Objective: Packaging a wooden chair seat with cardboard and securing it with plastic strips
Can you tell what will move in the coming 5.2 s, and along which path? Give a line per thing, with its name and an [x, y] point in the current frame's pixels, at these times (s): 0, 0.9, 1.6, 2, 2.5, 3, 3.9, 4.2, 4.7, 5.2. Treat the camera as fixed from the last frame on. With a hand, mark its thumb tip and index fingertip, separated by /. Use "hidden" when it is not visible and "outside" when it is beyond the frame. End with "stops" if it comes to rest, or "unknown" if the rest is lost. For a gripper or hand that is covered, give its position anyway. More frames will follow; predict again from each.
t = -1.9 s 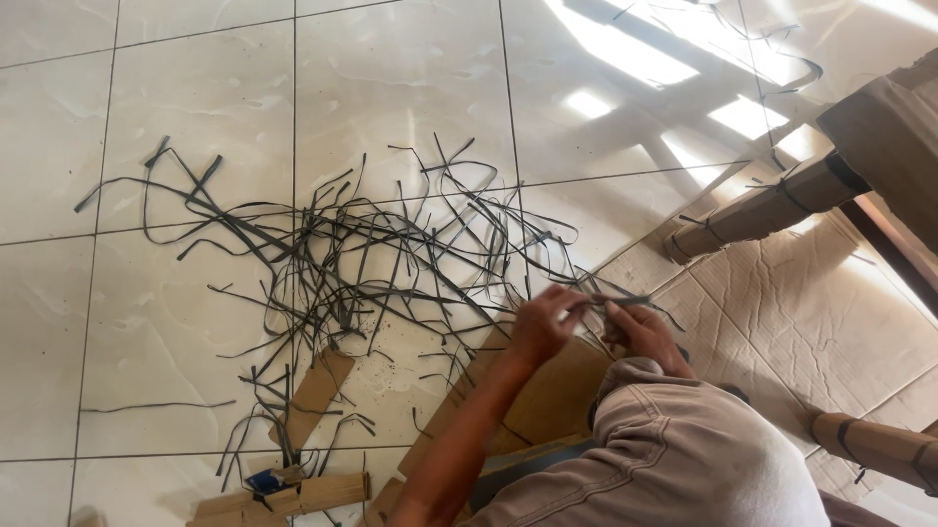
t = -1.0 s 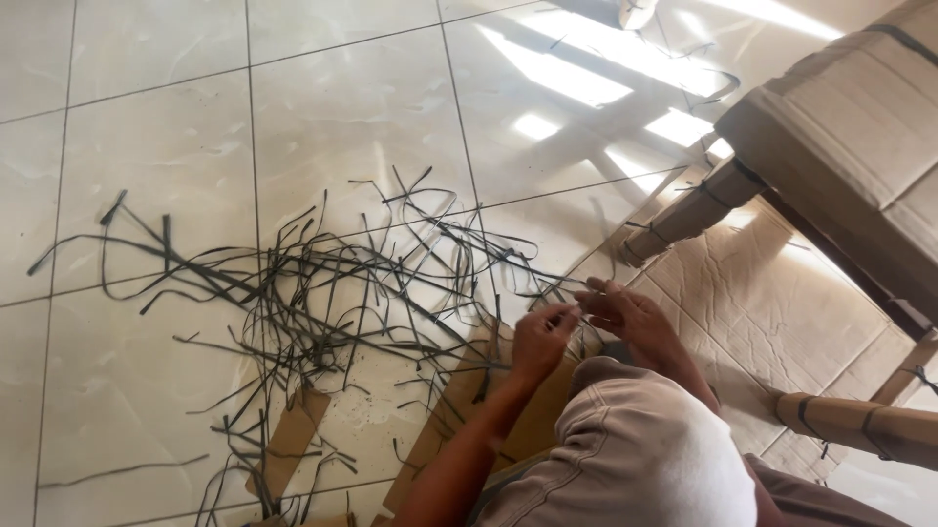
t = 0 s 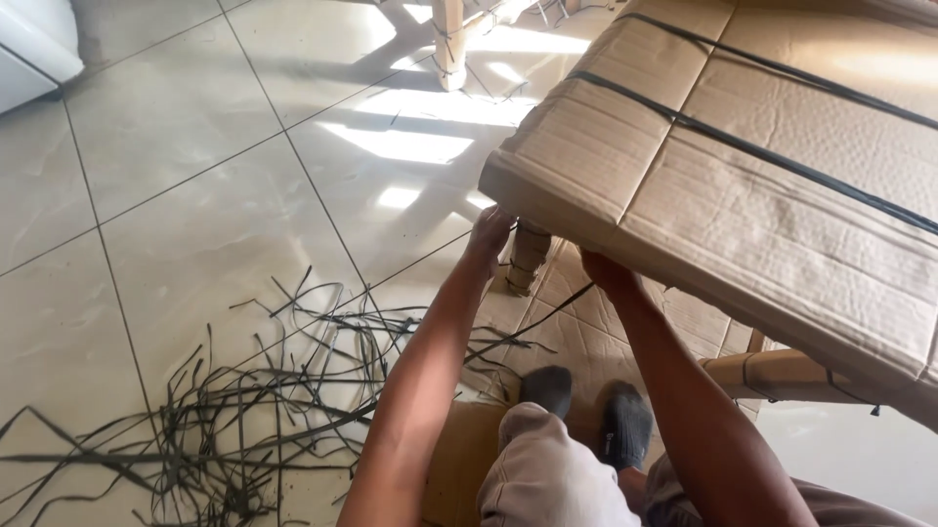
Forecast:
black plastic strip: [564, 303] [639, 292] [663, 315] [655, 311] [631, 308] [707, 411] [643, 311] outside outside [588, 190]
left hand: [497, 197]/[514, 204] [362, 295]/[372, 311] [737, 409]/[739, 425] [735, 403]/[756, 380] [713, 337]/[696, 344] [704, 334]/[690, 344] [673, 335]/[677, 344] [536, 300]/[561, 308] [389, 186]/[431, 188] [758, 148]/[728, 170]
right hand: [591, 240]/[588, 242] [687, 353]/[683, 345] [728, 377]/[718, 370] [757, 390]/[745, 399] [877, 421]/[880, 408] [919, 406]/[913, 396] outside outside outside outside

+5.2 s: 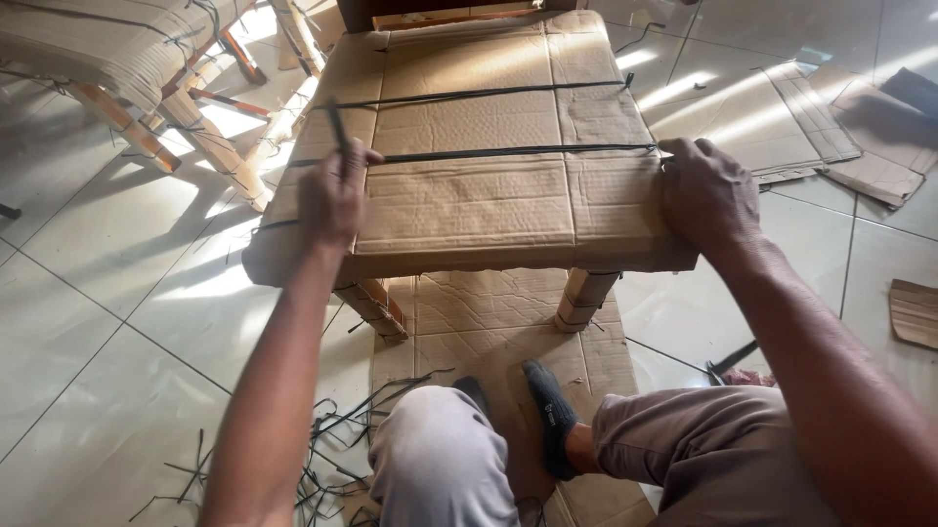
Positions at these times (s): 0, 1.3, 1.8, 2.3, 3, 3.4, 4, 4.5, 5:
black plastic strip: [286, 222] [299, 218] [294, 220] [680, 168] [343, 11] [343, 10] [336, 9] [396, 20] [410, 50]
left hand: [347, 144]/[372, 161] [402, 162]/[391, 187] [398, 163]/[392, 184] [257, 70]/[247, 66] [335, 33]/[345, 35] [335, 28]/[346, 29] [332, 29]/[344, 30] [378, 27]/[387, 17] [495, 28]/[505, 27]
right hand: [673, 163]/[663, 153] [654, 161]/[658, 139] [664, 151]/[677, 139] [650, 90]/[646, 95] [580, 30]/[601, 31] [586, 28]/[598, 47] [591, 28]/[596, 53] [588, 24]/[600, 52] [591, 20]/[603, 44]

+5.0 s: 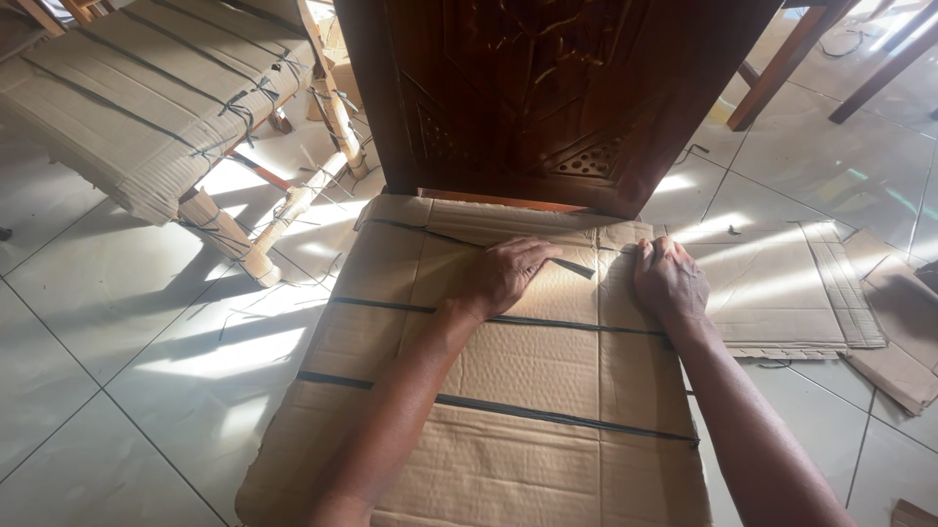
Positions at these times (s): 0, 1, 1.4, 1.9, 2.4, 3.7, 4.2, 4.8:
black plastic strip: [447, 239] [488, 243] [527, 240] [534, 240] stops
left hand: [545, 260]/[555, 254] [628, 256]/[628, 261] [663, 243]/[667, 242] [655, 243]/[664, 241] [662, 235]/[658, 242] [662, 223]/[674, 215] [662, 234]/[675, 226] [657, 239]/[651, 247]
right hand: [645, 241]/[652, 258] [651, 244]/[654, 263] [661, 248]/[652, 272] [692, 235]/[684, 228] [671, 224]/[667, 214] [669, 237]/[666, 239] [676, 245]/[675, 239] [674, 237]/[661, 229]

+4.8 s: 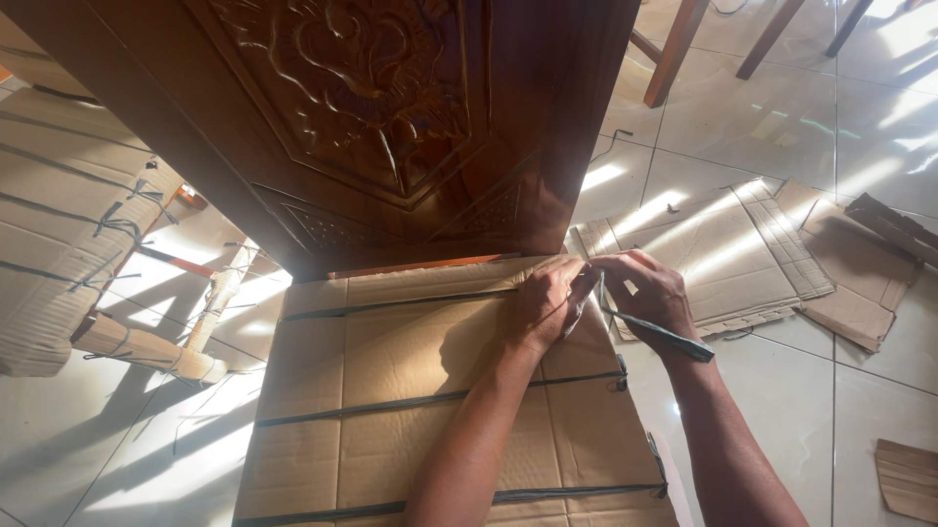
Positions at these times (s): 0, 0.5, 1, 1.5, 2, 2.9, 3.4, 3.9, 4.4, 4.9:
left hand: [589, 277]/[586, 283] [581, 265]/[576, 273] [595, 270]/[591, 277] [590, 272]/[591, 277] [581, 272]/[590, 261] [594, 280]/[598, 242] [591, 248]/[600, 250] [551, 232]/[562, 265] [562, 239]/[562, 272] [565, 239]/[565, 273]
right hand: [605, 271]/[589, 268] [636, 262]/[636, 254] [630, 271]/[630, 268] [606, 269]/[601, 260] [605, 265]/[602, 259] [602, 258]/[599, 271] [608, 246]/[601, 255] [596, 262]/[589, 260] [606, 265]/[606, 257] [627, 247]/[616, 260]

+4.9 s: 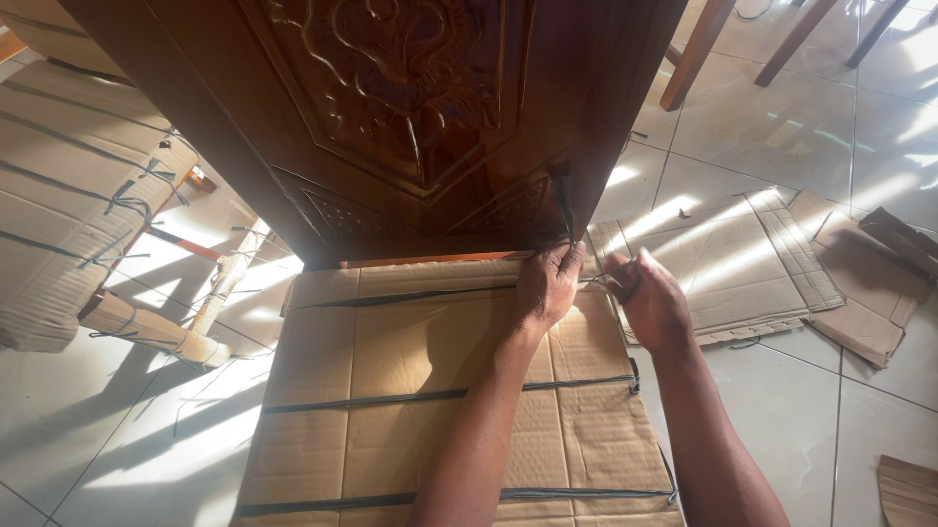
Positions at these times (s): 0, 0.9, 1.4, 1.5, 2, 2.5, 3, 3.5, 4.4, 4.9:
left hand: [580, 241]/[578, 276] [581, 242]/[588, 275] [601, 239]/[600, 263] [604, 280]/[585, 273] [575, 299]/[571, 283] [603, 286]/[602, 283] [603, 264]/[604, 275] [606, 267]/[600, 275] [602, 264]/[602, 271] [579, 283]/[596, 262]
right hand: [642, 252]/[630, 264] [639, 220]/[634, 247] [634, 223]/[628, 251] [632, 224]/[626, 251] [630, 227]/[624, 254] [627, 228]/[619, 253] [623, 229]/[615, 255] [615, 250]/[619, 249] [596, 285]/[593, 272] [590, 281]/[586, 288]

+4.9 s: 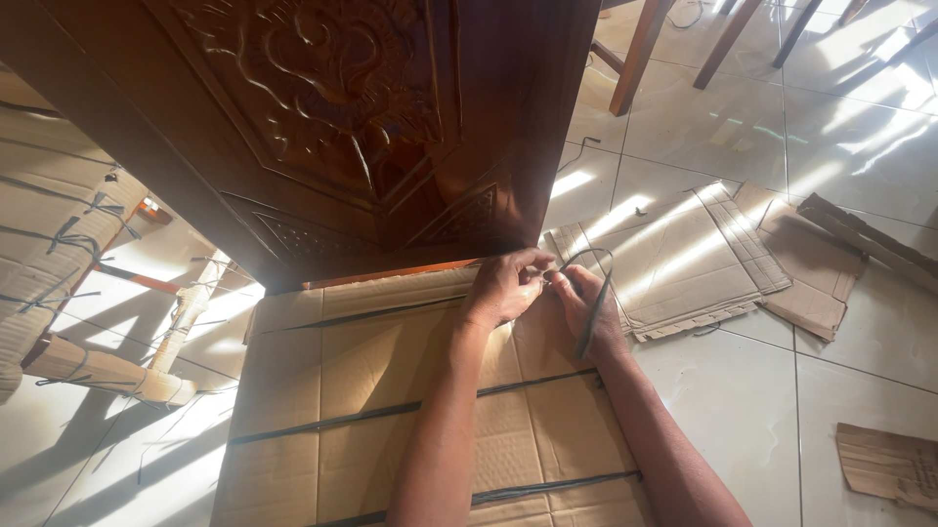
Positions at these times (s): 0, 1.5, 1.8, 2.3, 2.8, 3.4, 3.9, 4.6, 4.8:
left hand: [541, 282]/[556, 261] [539, 278]/[543, 279] [538, 274]/[544, 275] [545, 282]/[545, 282] [543, 281]/[538, 283] [546, 282]/[546, 284] [555, 285]/[549, 296] [557, 273]/[549, 290] [559, 274]/[551, 291]
right hand: [553, 279]/[550, 287] [552, 279]/[551, 279] [551, 281]/[550, 278] [557, 276]/[553, 276] [573, 276]/[570, 275] [563, 294]/[559, 278] [560, 292]/[559, 280] [573, 262]/[573, 254] [568, 264]/[570, 255]

